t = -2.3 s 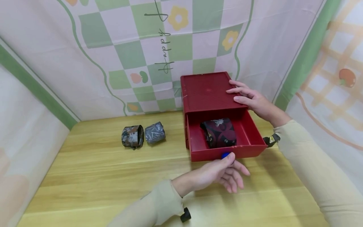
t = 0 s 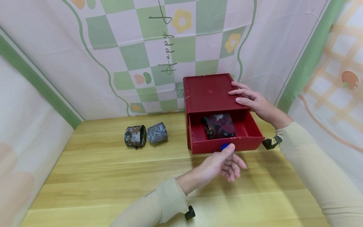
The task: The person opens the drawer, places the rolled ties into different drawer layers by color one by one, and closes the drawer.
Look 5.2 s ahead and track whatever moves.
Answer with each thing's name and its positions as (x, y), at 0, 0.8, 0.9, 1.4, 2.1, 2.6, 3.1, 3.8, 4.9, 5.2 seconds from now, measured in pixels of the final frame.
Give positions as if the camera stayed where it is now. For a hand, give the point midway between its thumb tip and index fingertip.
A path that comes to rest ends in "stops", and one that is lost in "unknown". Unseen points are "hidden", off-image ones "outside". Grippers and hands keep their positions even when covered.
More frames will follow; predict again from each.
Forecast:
red drawer with blue knob: (226, 141) (221, 131) (221, 130) (220, 123) (218, 118) stops
left hand: (247, 157) (242, 144) (241, 142) (239, 134) (238, 128) (237, 127) (237, 127) (237, 127) (234, 142) (233, 143)

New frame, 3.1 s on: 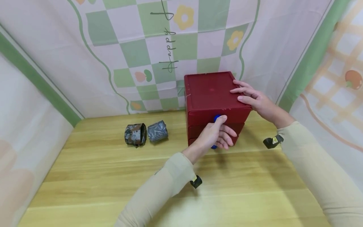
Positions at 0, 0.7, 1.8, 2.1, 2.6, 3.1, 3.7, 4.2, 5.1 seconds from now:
red drawer with blue knob: (201, 131) (201, 131) (201, 131) (201, 131) (217, 130) stops
left hand: (238, 126) (239, 126) (235, 141) (234, 142) (233, 138) (236, 138) stops

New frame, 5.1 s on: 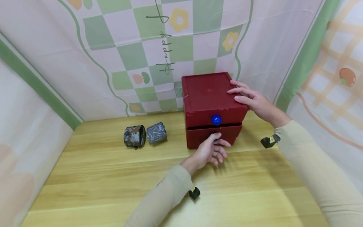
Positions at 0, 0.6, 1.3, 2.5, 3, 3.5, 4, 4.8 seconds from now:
red drawer with blue knob: (214, 132) (214, 132) (215, 134) (218, 143) (219, 148) (220, 150) stops
left hand: (233, 140) (233, 140) (234, 145) (237, 162) (239, 171) (241, 178) (241, 181) (240, 184)

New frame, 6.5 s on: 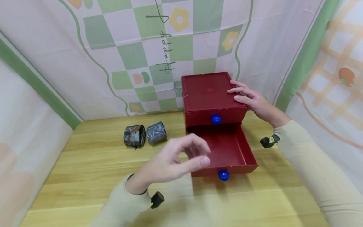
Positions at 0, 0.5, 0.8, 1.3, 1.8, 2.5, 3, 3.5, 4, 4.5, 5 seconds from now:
left hand: (216, 159) (162, 104) (140, 98) (130, 112) (133, 123) (139, 128) (140, 129) (142, 130) (144, 132) stops

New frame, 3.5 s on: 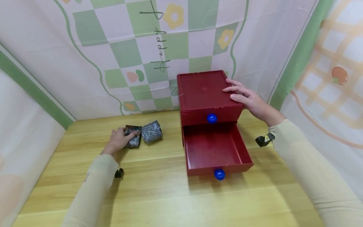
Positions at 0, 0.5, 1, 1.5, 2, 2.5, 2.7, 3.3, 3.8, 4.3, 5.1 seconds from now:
rolled brown and gray floral tie: (132, 137) (133, 136) (133, 136) (134, 135) (134, 135) (132, 133) (131, 132) (129, 129) (137, 128) (152, 127) (173, 130)
left hand: (137, 130) (139, 132) (140, 133) (140, 132) (140, 130) (139, 128) (137, 128) (135, 125) (145, 124) (159, 121) (183, 123)

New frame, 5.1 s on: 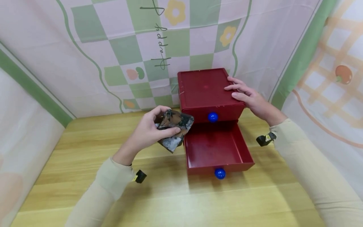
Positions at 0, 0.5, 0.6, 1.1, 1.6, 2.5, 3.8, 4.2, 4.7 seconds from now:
rolled brown and gray floral tie: (175, 129) (187, 131) (191, 132) (205, 139) (211, 142) (213, 145) (211, 150) stops
left hand: (183, 122) (196, 123) (199, 123) (212, 130) (219, 133) (221, 134) (219, 144) (217, 142) (213, 144)

